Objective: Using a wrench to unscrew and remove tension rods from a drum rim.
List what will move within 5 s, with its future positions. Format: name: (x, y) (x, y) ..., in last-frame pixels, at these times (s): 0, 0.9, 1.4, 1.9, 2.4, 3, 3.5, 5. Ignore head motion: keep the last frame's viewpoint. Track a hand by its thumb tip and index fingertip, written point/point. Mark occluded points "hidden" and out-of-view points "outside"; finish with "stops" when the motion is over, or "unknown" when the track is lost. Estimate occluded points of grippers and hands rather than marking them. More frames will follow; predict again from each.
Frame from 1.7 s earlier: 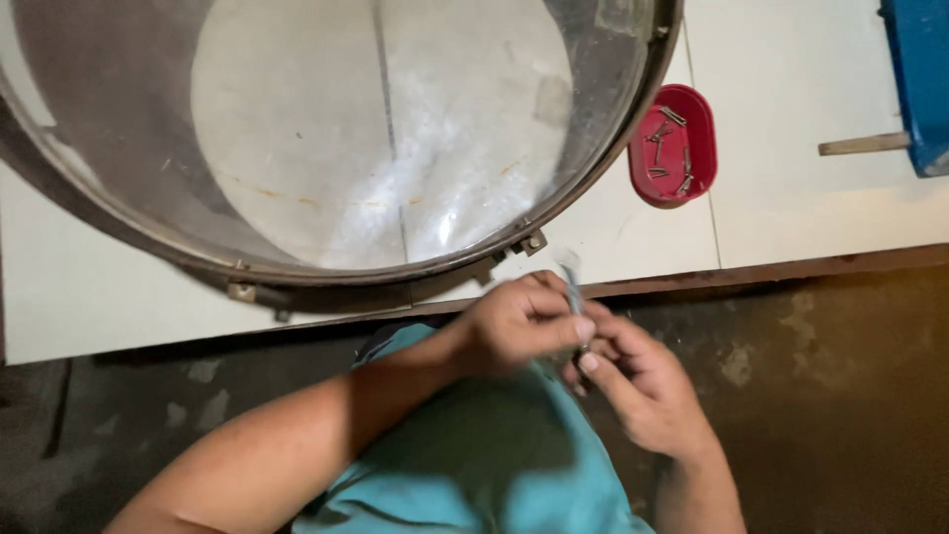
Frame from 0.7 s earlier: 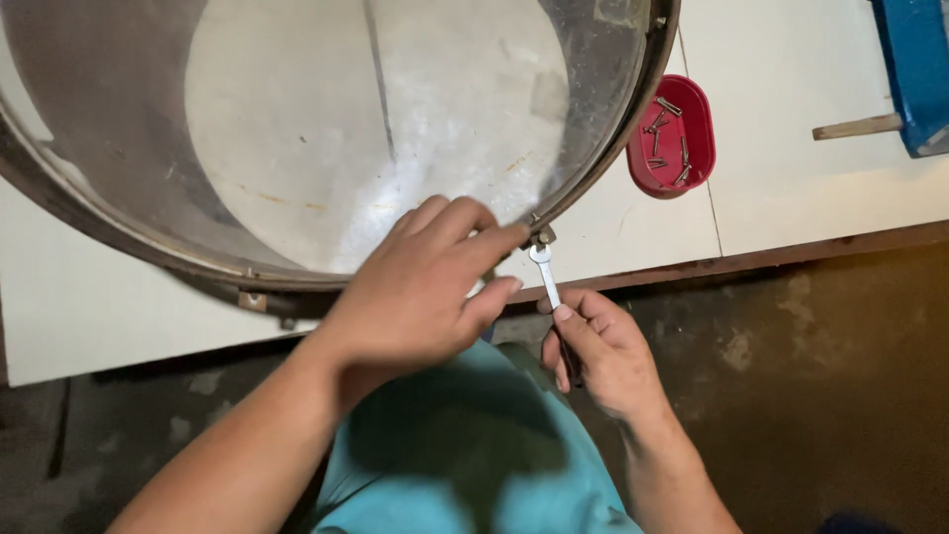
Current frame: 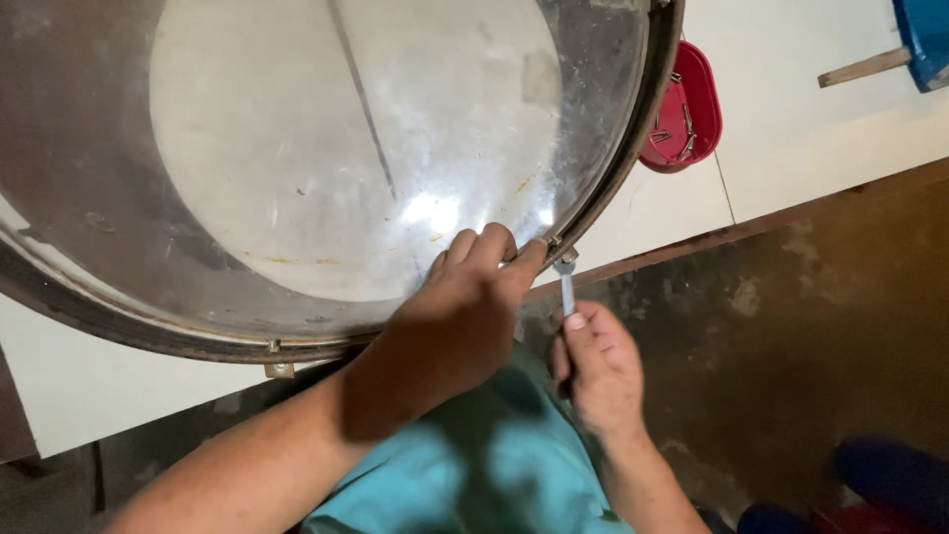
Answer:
small silver wrench: (568, 303) (613, 290) (565, 305) (597, 286) (570, 309) (588, 282) (566, 307) (577, 317)
left hand: (487, 299)/(538, 245) (496, 277)/(544, 255) (509, 299)/(535, 263) (504, 296)/(541, 247) (506, 291)/(544, 250) (512, 289)/(541, 247) (513, 290)/(544, 255) (497, 301)/(542, 250)
right hand: (571, 316)/(554, 321) (628, 303)/(629, 312) (576, 321)/(566, 323) (602, 312)/(584, 308) (579, 325)/(567, 340) (594, 299)/(580, 317) (576, 319)/(563, 337) (577, 339)/(572, 345)

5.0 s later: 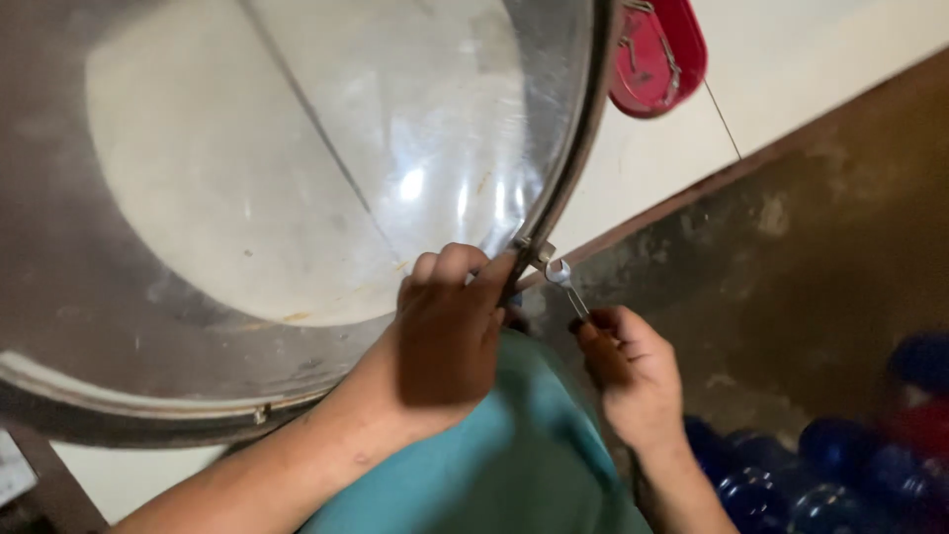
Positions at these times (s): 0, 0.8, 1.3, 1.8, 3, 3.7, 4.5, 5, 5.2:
small silver wrench: (578, 306) (557, 301) (556, 306) (562, 294) (557, 298) (595, 215) (563, 296) (559, 298) (568, 291)
left hand: (481, 320)/(517, 256) (488, 318)/(517, 280) (494, 316)/(517, 261) (489, 317)/(518, 257) (484, 316)/(516, 257) (484, 316)/(514, 257) (487, 323)/(515, 286) (480, 321)/(518, 282) (473, 322)/(511, 287)
right hand: (582, 329)/(579, 335) (560, 325)/(547, 328) (558, 330)/(548, 337) (568, 317)/(552, 325) (562, 320)/(549, 337) (627, 205)/(629, 197) (577, 323)/(565, 338) (568, 322)/(559, 346) (589, 312)/(580, 337)

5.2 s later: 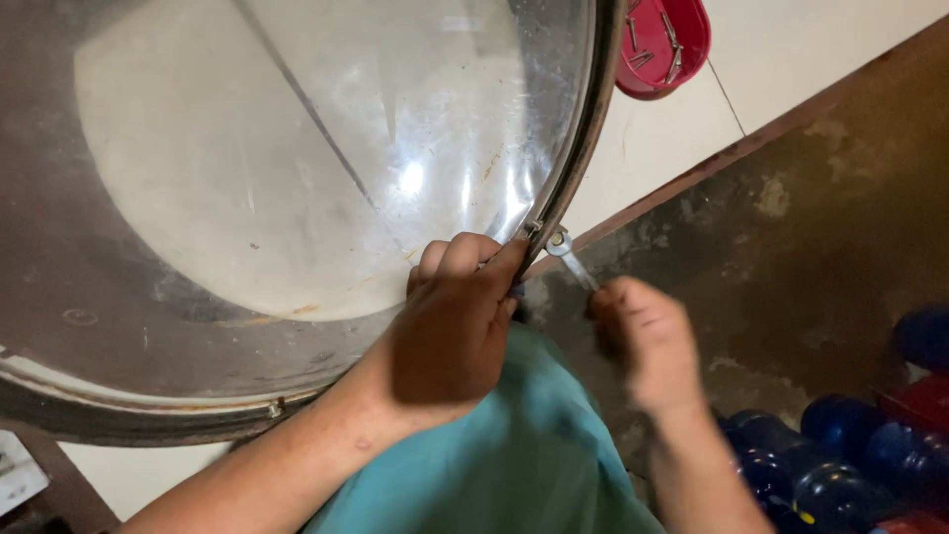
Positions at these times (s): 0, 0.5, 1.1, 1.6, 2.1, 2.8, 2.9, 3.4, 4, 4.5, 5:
small silver wrench: (581, 274) (597, 185) (590, 141) (586, 186) stops
left hand: (490, 307)/(526, 271) (495, 305)/(528, 308) (513, 299)/(533, 249) (485, 315)/(513, 252) (458, 327)/(479, 322) (453, 314)/(467, 321) (447, 313)/(464, 326) (452, 315)/(467, 319) (453, 307)/(466, 317) (451, 315)/(460, 322) (454, 312)/(463, 311)
right hand: (603, 295)/(593, 321) (628, 164)/(633, 164) (588, 152)/(598, 154) (558, 242)/(574, 230) (559, 241)/(561, 240) (558, 235)/(574, 238) (558, 237)/(563, 235) (564, 245)/(570, 225) (562, 234)/(577, 243) (560, 233)/(565, 227) (560, 235)/(579, 234)

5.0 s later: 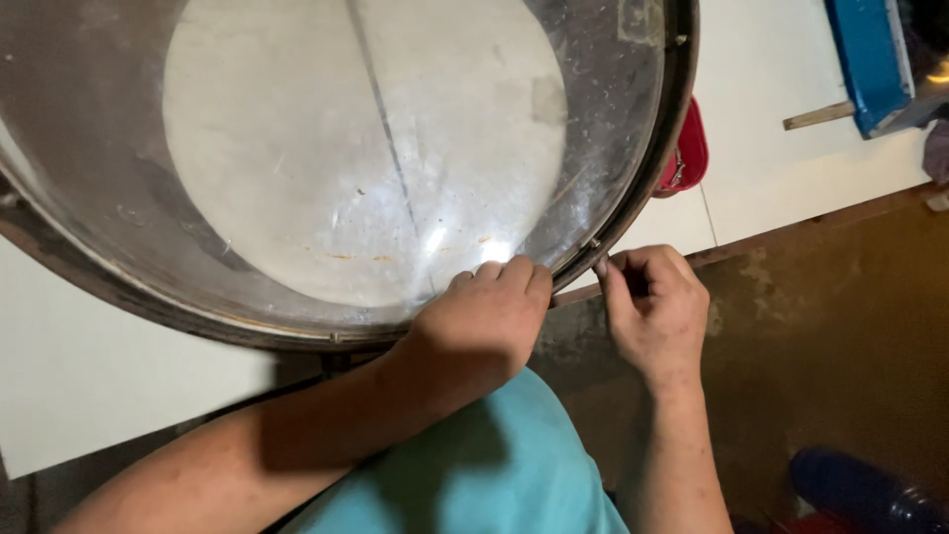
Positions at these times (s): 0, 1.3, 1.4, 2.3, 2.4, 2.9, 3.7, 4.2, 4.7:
left hand: (524, 291)/(525, 296) (427, 333)/(452, 348) (424, 332)/(449, 348) (420, 326)/(439, 348) (423, 328)/(439, 345) (416, 332)/(436, 346) (461, 336)/(451, 328) (450, 337)/(442, 295) (467, 327)/(438, 308)
right hand: (602, 263)/(619, 266) (618, 268)/(614, 255) (602, 273)/(625, 258) (617, 269)/(617, 255) (596, 277)/(626, 256) (610, 263)/(614, 258) (592, 264)/(619, 253) (598, 267)/(604, 248) (581, 265)/(592, 271)

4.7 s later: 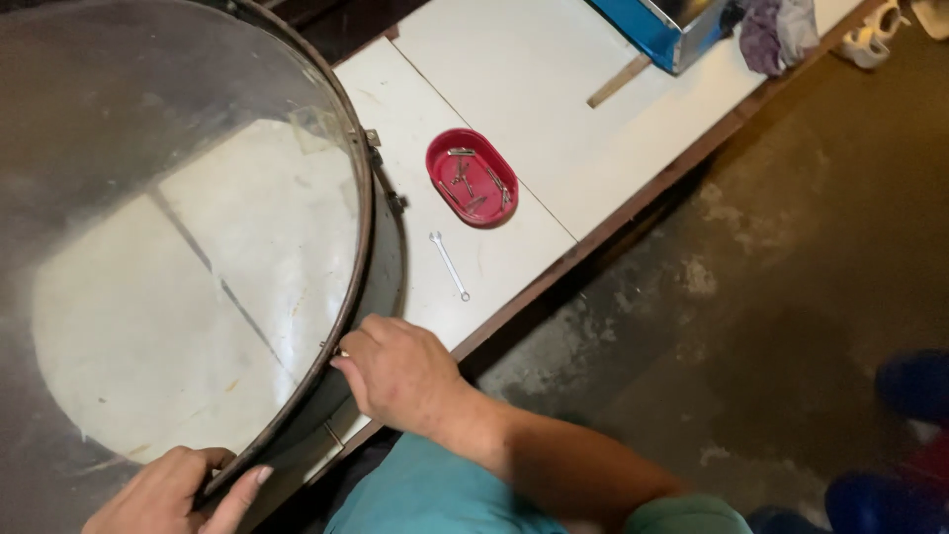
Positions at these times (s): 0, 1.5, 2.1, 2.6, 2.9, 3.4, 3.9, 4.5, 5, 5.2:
left hand: (259, 469)/(235, 460) (256, 464)/(219, 489) (270, 462)/(221, 487) (269, 465)/(219, 490) (270, 465)/(218, 492) (271, 466)/(220, 487) (269, 466)/(219, 489) (272, 469)/(230, 470) stops
right hand: (337, 365)/(359, 362) (344, 369)/(350, 332) (359, 364)/(354, 340) (348, 360)/(358, 342) (359, 357)/(357, 338) (345, 358)/(365, 339) (349, 363)/(353, 337) (355, 356)/(353, 343) (351, 359)/(359, 344) (342, 369)/(360, 340)

